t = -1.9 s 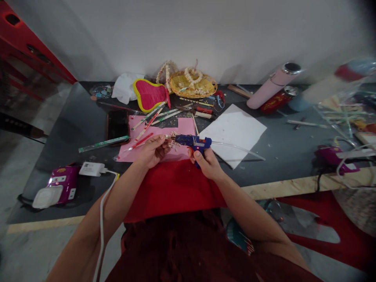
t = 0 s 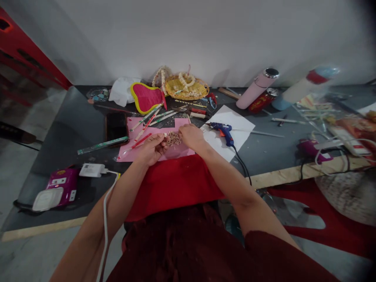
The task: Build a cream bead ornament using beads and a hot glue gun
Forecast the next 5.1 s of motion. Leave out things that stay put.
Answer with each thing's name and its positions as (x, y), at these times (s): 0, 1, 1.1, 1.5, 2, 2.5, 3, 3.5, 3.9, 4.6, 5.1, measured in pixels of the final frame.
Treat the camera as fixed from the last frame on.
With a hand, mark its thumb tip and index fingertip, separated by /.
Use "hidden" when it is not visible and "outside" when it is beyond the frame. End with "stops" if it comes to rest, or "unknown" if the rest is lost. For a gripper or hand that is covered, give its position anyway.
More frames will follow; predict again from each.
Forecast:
small cream bead ornament: (165, 137) (170, 138) (170, 138) (171, 138) (171, 139) (171, 139) (171, 139) (172, 139) (173, 141) stops
left hand: (164, 136)/(165, 138) (169, 139)/(168, 143) (169, 139)/(168, 143) (169, 139)/(169, 142) (170, 140)/(169, 143) (171, 140)/(169, 143) (170, 140)/(170, 143) (170, 141)/(169, 144) (171, 141)/(173, 142) (174, 144)/(175, 144) (175, 145)/(175, 145)
right hand: (181, 132)/(181, 133) (176, 143)/(172, 141) (175, 143)/(172, 141) (176, 142)/(173, 141) (176, 144)/(173, 143) (176, 144)/(173, 143) (176, 144)/(174, 143) (176, 144)/(173, 144) (173, 147)/(171, 137) (176, 146)/(170, 140) (176, 146)/(170, 141)

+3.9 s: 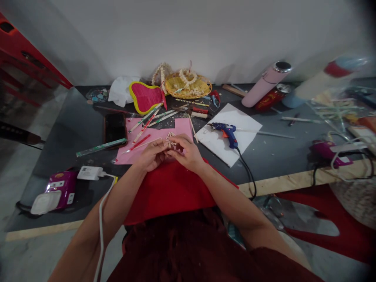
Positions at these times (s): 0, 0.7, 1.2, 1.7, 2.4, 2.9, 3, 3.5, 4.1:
small cream bead ornament: (170, 144) (172, 146) (172, 146) (171, 146) (164, 140) (169, 142) (170, 142) stops
left hand: (169, 144)/(170, 145) (172, 148)/(173, 147) (172, 149)/(173, 148) (170, 146)/(173, 146) (163, 140)/(164, 141) (168, 143)/(170, 145) (169, 144)/(171, 145) stops
right hand: (170, 151)/(168, 139) (173, 149)/(168, 143) (174, 149)/(168, 144) (172, 150)/(167, 143) (176, 150)/(176, 148) (179, 144)/(175, 144) (178, 145)/(174, 145) (176, 147)/(173, 145) (177, 148)/(173, 148)

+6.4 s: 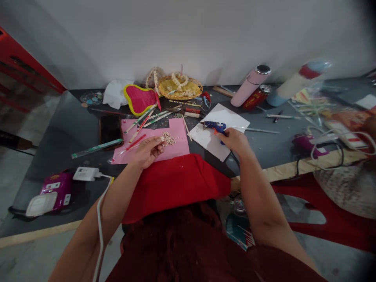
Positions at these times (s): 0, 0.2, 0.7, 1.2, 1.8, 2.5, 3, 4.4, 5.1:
blue hot glue gun: (218, 128) (224, 124) (192, 130) (186, 135) (186, 136) (214, 122) (218, 128) stops
right hand: (218, 135)/(224, 137) (223, 130)/(225, 135) (193, 140)/(191, 137) (187, 146)/(184, 148) (186, 147)/(184, 147) (213, 126)/(209, 135) (194, 132)/(193, 130) (173, 141)/(170, 140) (172, 143)/(169, 142)

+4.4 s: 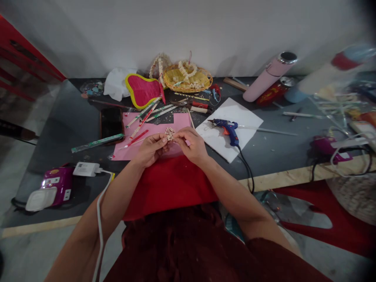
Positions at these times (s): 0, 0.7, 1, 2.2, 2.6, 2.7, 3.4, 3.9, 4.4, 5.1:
small cream bead ornament: (169, 137) (170, 137) (171, 139) (170, 142) (171, 144) (171, 144) (172, 145) (171, 143) stops
right hand: (177, 139)/(174, 138) (176, 142)/(173, 140) (176, 141)/(174, 140) (173, 145)/(169, 140) (171, 149)/(167, 140) (172, 149)/(167, 140) (171, 149)/(168, 141) (172, 149)/(170, 139) (174, 142)/(170, 139) (174, 142)/(169, 140)

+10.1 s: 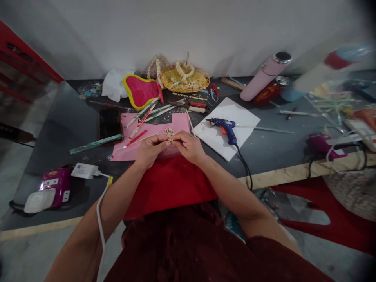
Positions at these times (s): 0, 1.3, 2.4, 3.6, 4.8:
right hand: (173, 142)/(170, 140) (171, 143)/(168, 138) (170, 149)/(168, 144) (173, 148)/(167, 142) (170, 150)/(167, 144)

